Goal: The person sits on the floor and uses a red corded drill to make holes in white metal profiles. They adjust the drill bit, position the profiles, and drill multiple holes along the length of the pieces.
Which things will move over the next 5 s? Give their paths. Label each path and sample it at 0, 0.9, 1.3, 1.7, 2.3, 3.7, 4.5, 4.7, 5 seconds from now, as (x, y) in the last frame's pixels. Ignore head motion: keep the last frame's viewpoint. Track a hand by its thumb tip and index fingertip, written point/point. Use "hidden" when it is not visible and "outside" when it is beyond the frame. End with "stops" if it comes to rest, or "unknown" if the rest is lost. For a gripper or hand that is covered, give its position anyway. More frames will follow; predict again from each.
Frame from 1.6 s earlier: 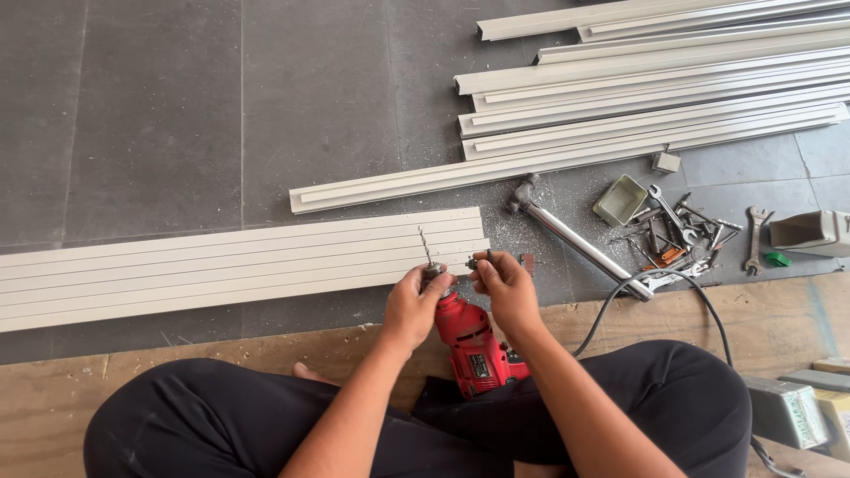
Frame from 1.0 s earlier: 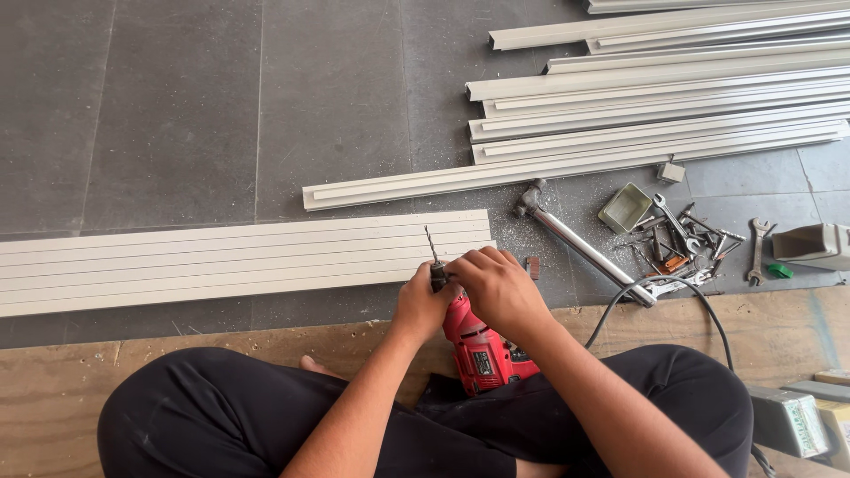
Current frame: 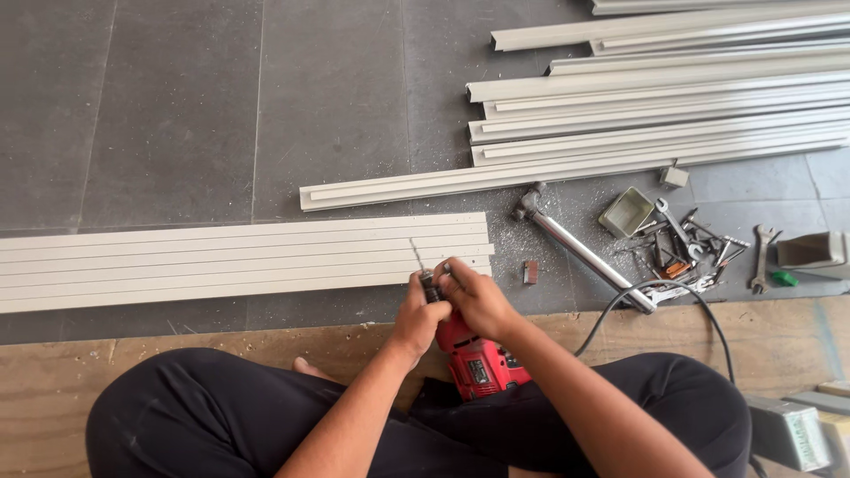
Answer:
red corded drill: (471, 355) (475, 359) (470, 377) (468, 367) (499, 360) (486, 320) (594, 256) stops
metal T-shaped chuck key: (442, 274) hidden hidden hidden hidden (577, 278) stops
left hand: (445, 308)/(438, 280) (444, 297)/(442, 270) (438, 303)/(445, 280) (423, 279)/(449, 276) (415, 280)/(447, 276) (447, 232)/(448, 258) (438, 295)/(441, 216) stops
right hand: (442, 279)/(441, 279) (448, 292)/(437, 271) (434, 300)/(431, 278) (435, 289)/(436, 278) (442, 272)/(445, 276) (509, 369)/(496, 306) (625, 300)/(600, 228) stops

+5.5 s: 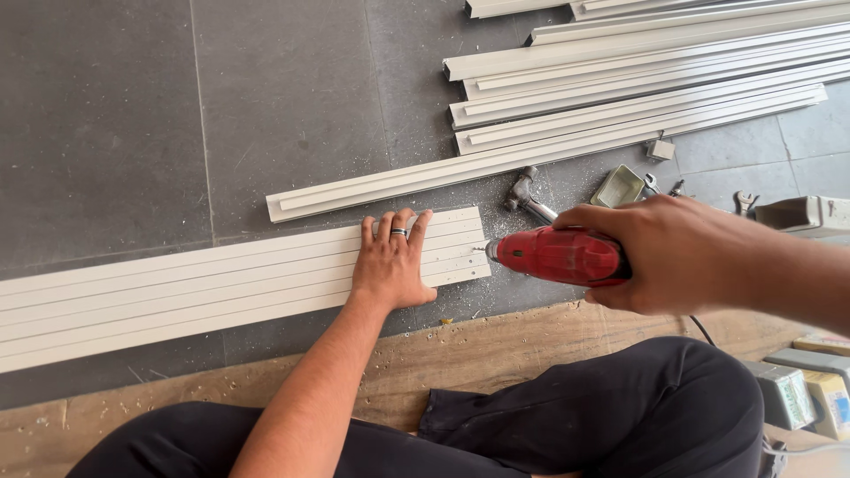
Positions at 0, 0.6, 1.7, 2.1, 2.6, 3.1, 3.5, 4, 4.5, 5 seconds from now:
red corded drill: (560, 255) (546, 243) (523, 248) (569, 225) (571, 223) (545, 236) (530, 223) (508, 233) (558, 197) (553, 202)
right hand: (597, 294)/(557, 225) (592, 272)/(528, 216) (566, 259)/(504, 233) (611, 265)/(559, 201) (606, 263)/(563, 196) (592, 258)/(530, 211) (581, 234)/(508, 203) (566, 241)/(494, 225) (591, 235)/(544, 168) (584, 236)/(542, 172)

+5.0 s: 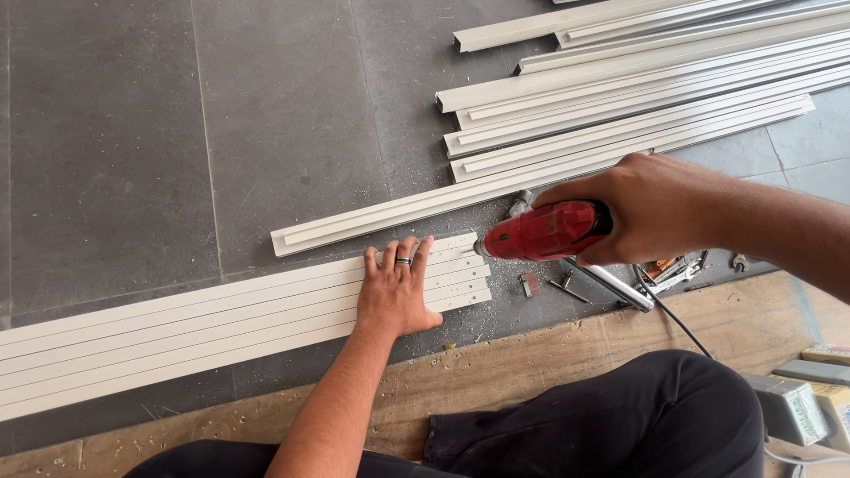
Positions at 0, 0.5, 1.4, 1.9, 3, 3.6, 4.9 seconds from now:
red corded drill: (545, 231) (538, 236) (522, 246) (519, 248) (541, 218) (494, 217) (502, 229)
right hand: (576, 264)/(532, 202) (579, 263)/(528, 210) (574, 258)/(503, 225) (571, 251)/(492, 236) (569, 254)/(525, 191) (540, 227)/(480, 201) (543, 245)/(483, 207)

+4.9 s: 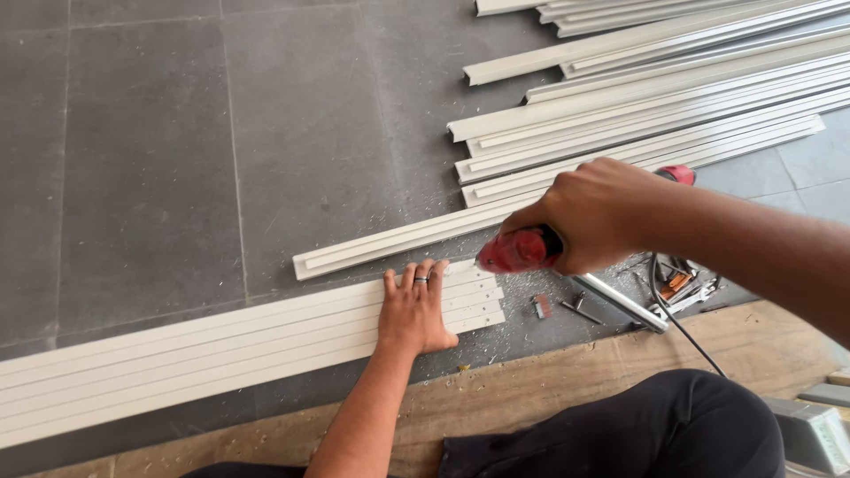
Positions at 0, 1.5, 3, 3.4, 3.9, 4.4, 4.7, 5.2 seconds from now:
red corded drill: (521, 250) outside outside stops
bunch of three white metal profiles: (255, 365) (255, 365) (269, 406) (269, 394) (277, 399) stops
bunch of three white metal profiles: (247, 328) (247, 328) (247, 328) (247, 328) (247, 328) (259, 331) (269, 315) (264, 331)
left hand: (446, 346)/(437, 260) (394, 368)/(391, 278) (419, 378)/(400, 332) (415, 391)/(403, 320) (426, 351)/(395, 301) (401, 326)/(396, 273) (403, 313)/(386, 272) (411, 375)/(396, 286)
right hand: (560, 264)/(501, 229) outside (500, 346)/(511, 307) (496, 320)/(511, 327) (489, 310)/(491, 252) (492, 274)/(493, 274) (486, 263)/(488, 290) (557, 334)/(567, 315)

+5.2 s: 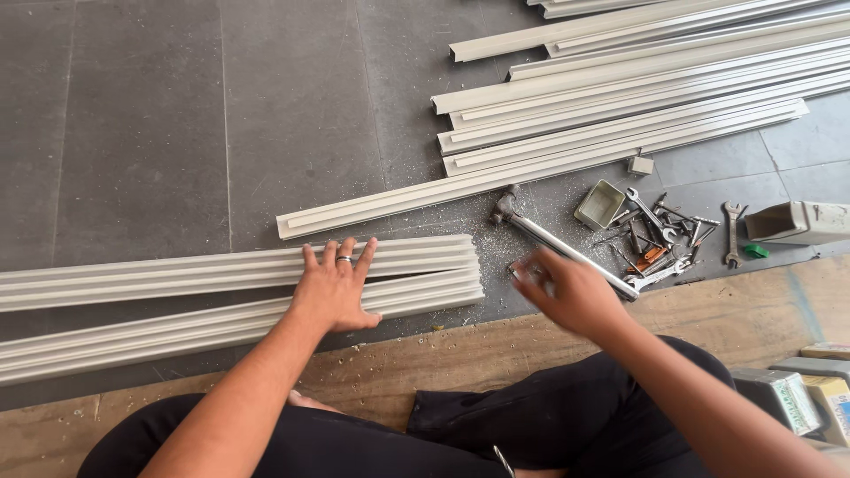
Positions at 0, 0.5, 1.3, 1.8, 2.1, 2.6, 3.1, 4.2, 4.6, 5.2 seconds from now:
red corded drill: (506, 466) (506, 466) (581, 274) (564, 275) (562, 276) (557, 273) (524, 283) (542, 261) (536, 261) (525, 275)
bunch of three white metal profiles: (243, 325) (254, 310) (272, 300) stops
bunch of three white metal profiles: (239, 271) (250, 275) (271, 264) stops
left hand: (379, 325)/(369, 241) (369, 319)/(375, 235) (405, 308)/(398, 226) (404, 309)/(399, 227) (404, 309)/(399, 227) (404, 310)/(401, 229) (404, 313)/(399, 229) (409, 316)/(406, 234) stops
right hand: (515, 284)/(529, 269) (613, 459)/(614, 411) (604, 310)/(575, 245) (580, 308)/(563, 246) (587, 306)/(569, 248) (573, 303)/(554, 246) (554, 316)/(499, 264) (587, 287)/(535, 243) (570, 284)/(527, 237) (561, 307)/(511, 261)

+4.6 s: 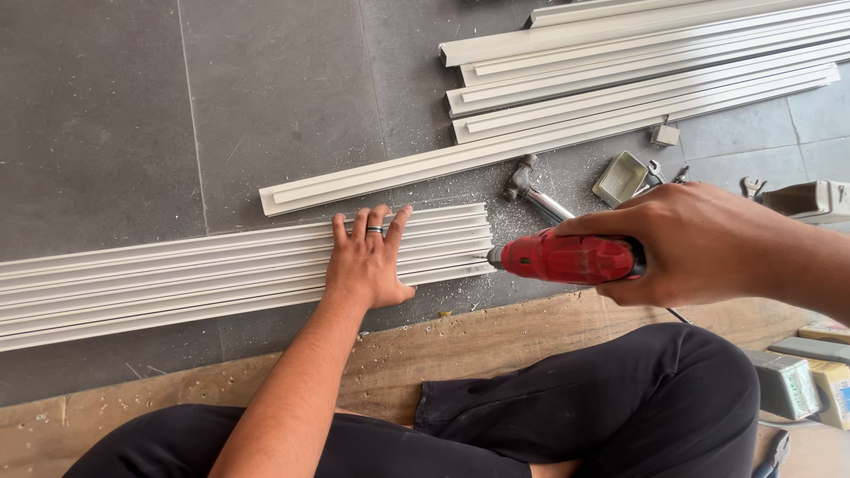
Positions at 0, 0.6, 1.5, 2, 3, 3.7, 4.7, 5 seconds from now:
red corded drill: (568, 258) (557, 274) (571, 242) (560, 237) (566, 222) (563, 216) (563, 201) (570, 204)
right hand: (610, 288)/(556, 228) (601, 314)/(538, 255) (624, 269)/(572, 212) (603, 264)/(555, 211) (590, 254)/(542, 199) (590, 244)/(552, 190) (590, 233)/(547, 176) (593, 232)/(567, 176)

